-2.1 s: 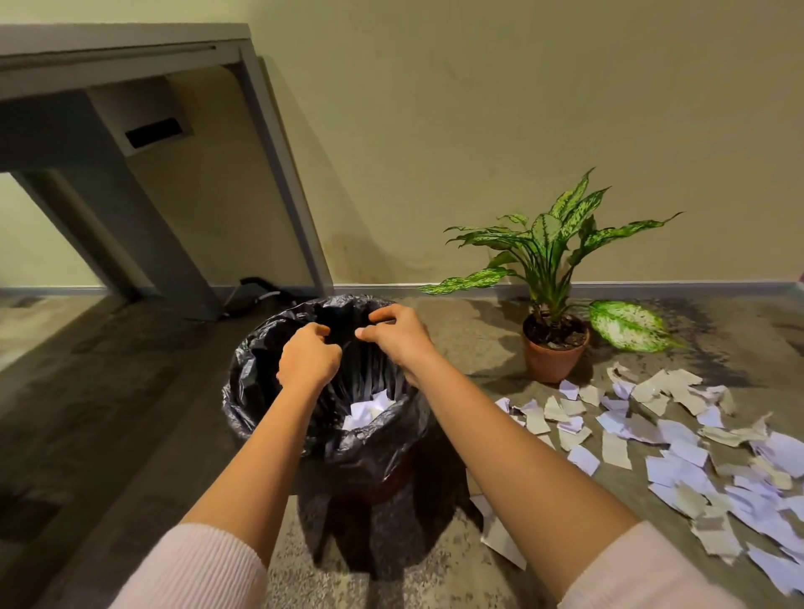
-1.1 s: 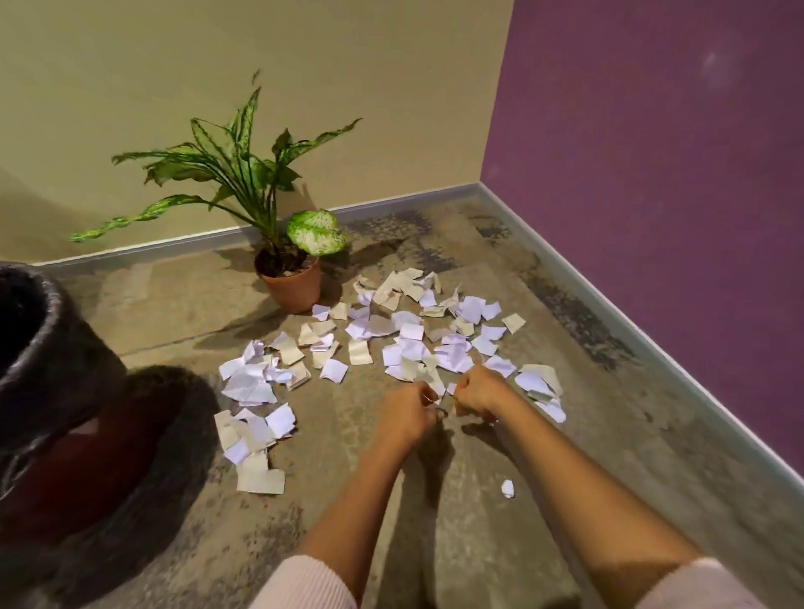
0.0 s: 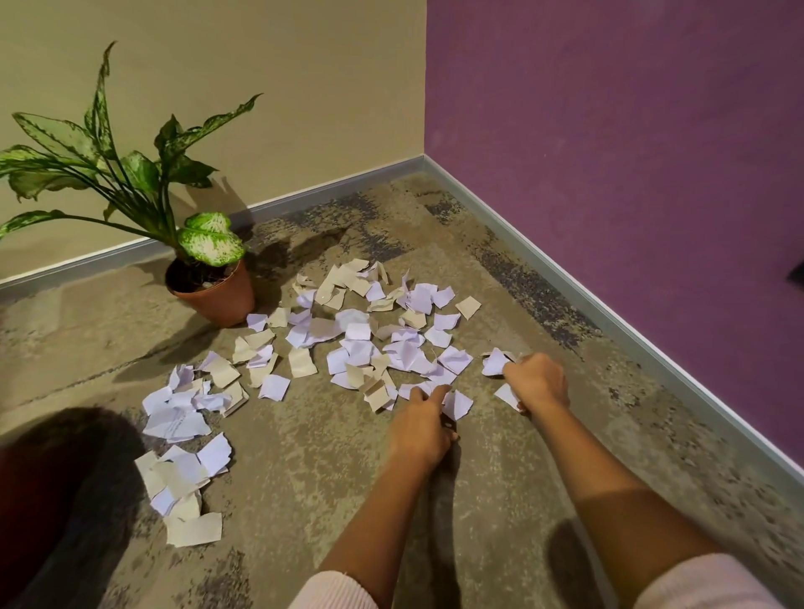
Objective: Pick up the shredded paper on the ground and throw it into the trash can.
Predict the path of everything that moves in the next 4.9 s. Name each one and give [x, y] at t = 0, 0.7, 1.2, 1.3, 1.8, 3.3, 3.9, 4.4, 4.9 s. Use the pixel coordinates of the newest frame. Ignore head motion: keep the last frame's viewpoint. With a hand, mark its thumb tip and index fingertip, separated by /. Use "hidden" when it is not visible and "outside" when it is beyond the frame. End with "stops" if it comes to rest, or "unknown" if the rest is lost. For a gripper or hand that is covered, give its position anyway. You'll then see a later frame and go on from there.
small handful of paper scraps: [442, 412] [440, 400] [425, 400] [427, 405] [414, 394] [430, 397] [337, 352] [99, 288] outside
small handful of paper scraps: [502, 377] [491, 375] [505, 397] [507, 402] [500, 390] [464, 371] [426, 360] [185, 284] outside
left hand: [451, 432]/[449, 387] [430, 406]/[437, 403] [427, 406]/[427, 395] [424, 409]/[427, 400] [415, 398]/[421, 381] [426, 395]/[426, 391] [344, 351]/[335, 351] [90, 296]/[81, 295] outside
right hand: [500, 365]/[516, 374] [480, 366]/[476, 355] [506, 407]/[510, 391] [502, 416]/[513, 384] [489, 376]/[488, 357] [456, 380]/[459, 373] [423, 365]/[430, 357] [170, 292]/[182, 276] outside

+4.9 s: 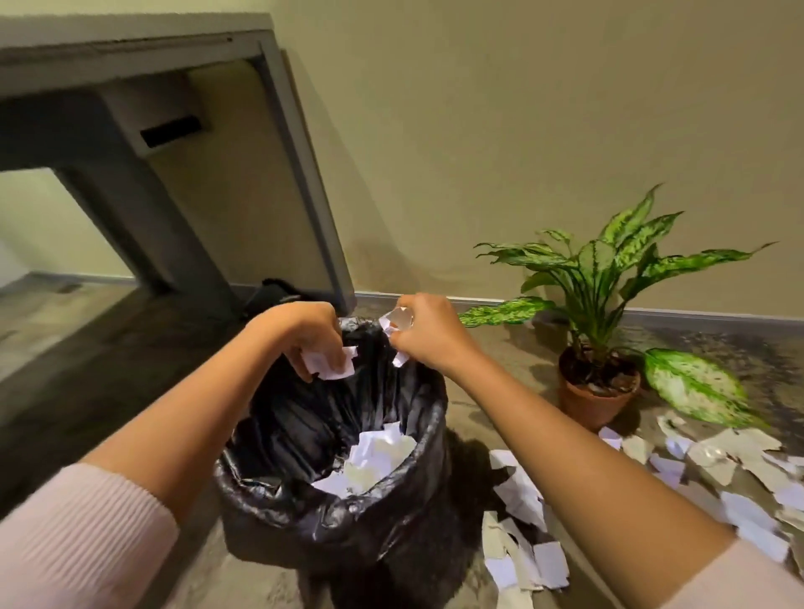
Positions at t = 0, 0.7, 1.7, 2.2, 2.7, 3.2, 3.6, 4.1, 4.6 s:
bunch of white and beige paper scraps: [521, 561] [521, 561] [521, 561] [521, 561] [509, 572] [523, 568] [547, 576] [536, 467] [401, 355]
left hand: [335, 373]/[333, 366] [336, 400]/[327, 390] [478, 361]/[471, 343] [542, 525]/[511, 489] outside/[483, 547] [522, 598]/[529, 587] [542, 598]/outside [526, 477]/[535, 501] [384, 368]/[387, 377]
right hand: [396, 334]/[400, 331] [338, 393]/[336, 373] [495, 375]/[488, 375] [584, 512]/[563, 493] [548, 596]/[482, 525] [545, 580]/[527, 558] [574, 562]/[569, 565] [552, 448]/[546, 446] [408, 344]/[411, 342]

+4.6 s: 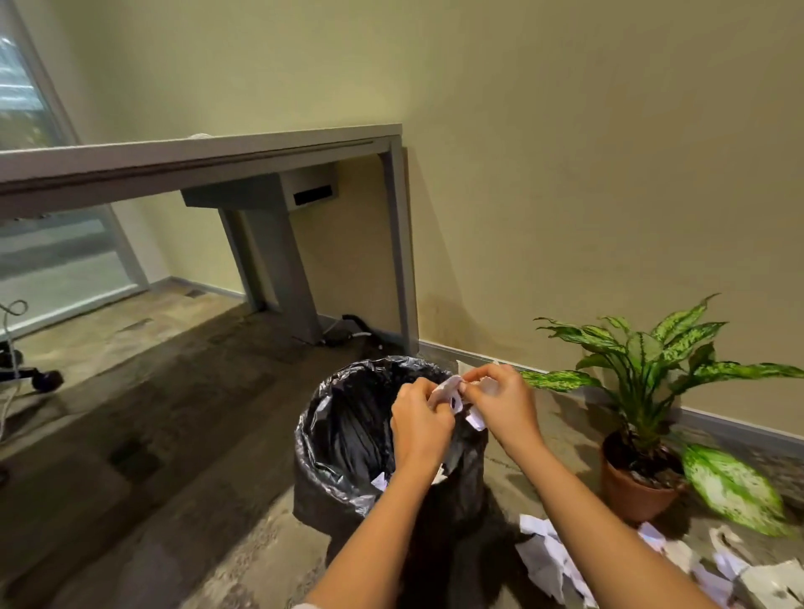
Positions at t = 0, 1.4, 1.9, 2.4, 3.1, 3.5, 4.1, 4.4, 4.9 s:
left hand: [441, 400]/[442, 407] [559, 439]/[563, 422] outside outside outside outside outside outside outside
right hand: [462, 386]/[465, 385] [576, 442]/[579, 432] outside outside outside outside outside outside outside

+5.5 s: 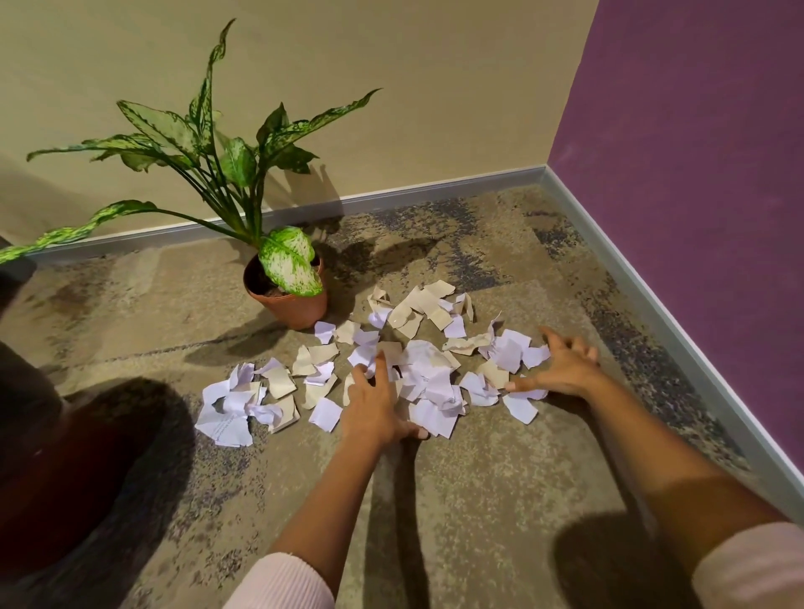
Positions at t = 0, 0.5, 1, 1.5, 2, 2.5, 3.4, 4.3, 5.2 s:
bunch of mostly white paper scraps: [433, 389] [438, 386] [430, 397] [387, 374] [140, 349] outside hidden hidden hidden
large bunch of beige and white paper scraps: [417, 313] [417, 313] [417, 313] [417, 313] [417, 313] [417, 313] [417, 313] [417, 313] [390, 374]
left hand: [428, 434]/[380, 348] [437, 423]/[422, 354] [415, 418]/[415, 402] [326, 407]/[329, 384] [80, 394]/[61, 359] outside outside [387, 457]/[350, 412] [358, 431]/[353, 405]
right hand: [506, 391]/[542, 330] [440, 427]/[438, 340] [450, 426]/[440, 383] [408, 393]/[417, 352] [201, 369]/[211, 317] outside outside [454, 421]/[445, 388] [420, 422]/[410, 381]

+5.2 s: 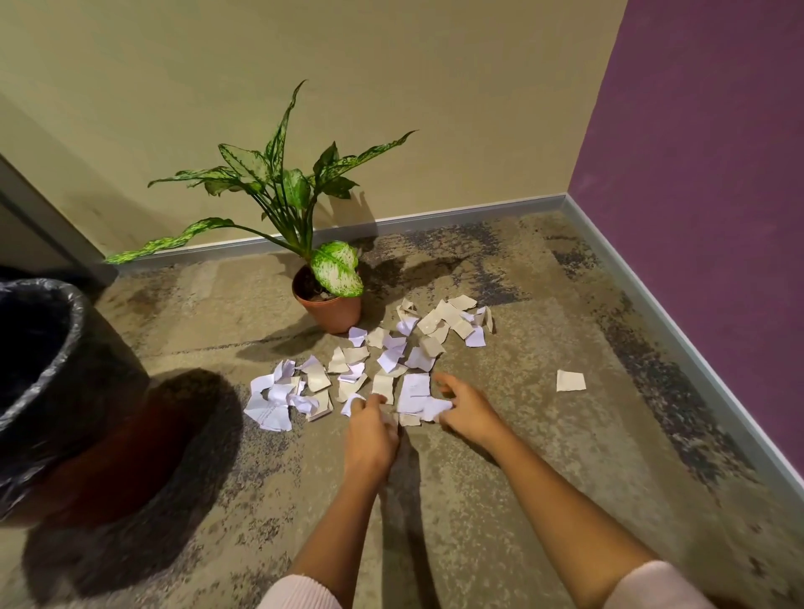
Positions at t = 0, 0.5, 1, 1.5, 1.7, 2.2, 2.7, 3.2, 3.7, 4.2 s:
large bunch of beige and white paper scraps: [415, 377] [407, 379] [398, 386] [421, 358] [426, 353] [423, 364] [402, 401] [376, 416] [384, 412] [378, 420]
left hand: [384, 421]/[381, 398] [410, 432]/[370, 386] [407, 437]/[365, 385] [425, 351]/[396, 308] [434, 357]/[409, 294] [431, 355]/[423, 319] [390, 387]/[398, 370] [352, 388]/[349, 357] [359, 365]/[351, 330] [352, 389]/[359, 363]
right hand: [440, 418]/[432, 381] [554, 395]/[566, 368] [432, 403]/[417, 367] [473, 347]/[492, 294] [465, 347]/[472, 283] [458, 342]/[440, 314] [432, 385]/[416, 363] [375, 380]/[373, 347] [371, 343]/[367, 325] [378, 371]/[361, 366]

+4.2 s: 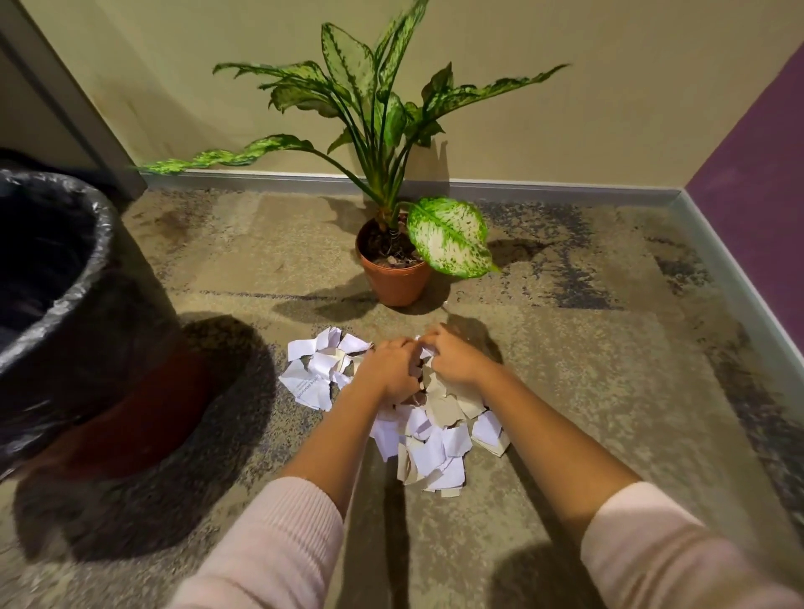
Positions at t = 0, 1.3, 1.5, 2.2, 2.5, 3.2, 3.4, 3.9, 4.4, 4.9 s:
large bunch of beige and white paper scraps: [436, 421] [422, 442] [419, 439] [417, 426] [407, 420] [257, 282] [114, 216] outside outside outside
left hand: [410, 378]/[418, 347] [409, 501]/[398, 397] [414, 517]/[395, 394] [399, 456]/[401, 419] [389, 440]/[374, 440] [215, 277]/[199, 281] [36, 212]/[6, 222] outside outside outside
right hand: [442, 363]/[419, 350] [446, 517]/[424, 389] [449, 498]/[416, 379] [439, 454]/[418, 421] [438, 441]/[424, 419] [282, 306]/[270, 263] [157, 245]/[146, 199] outside outside outside

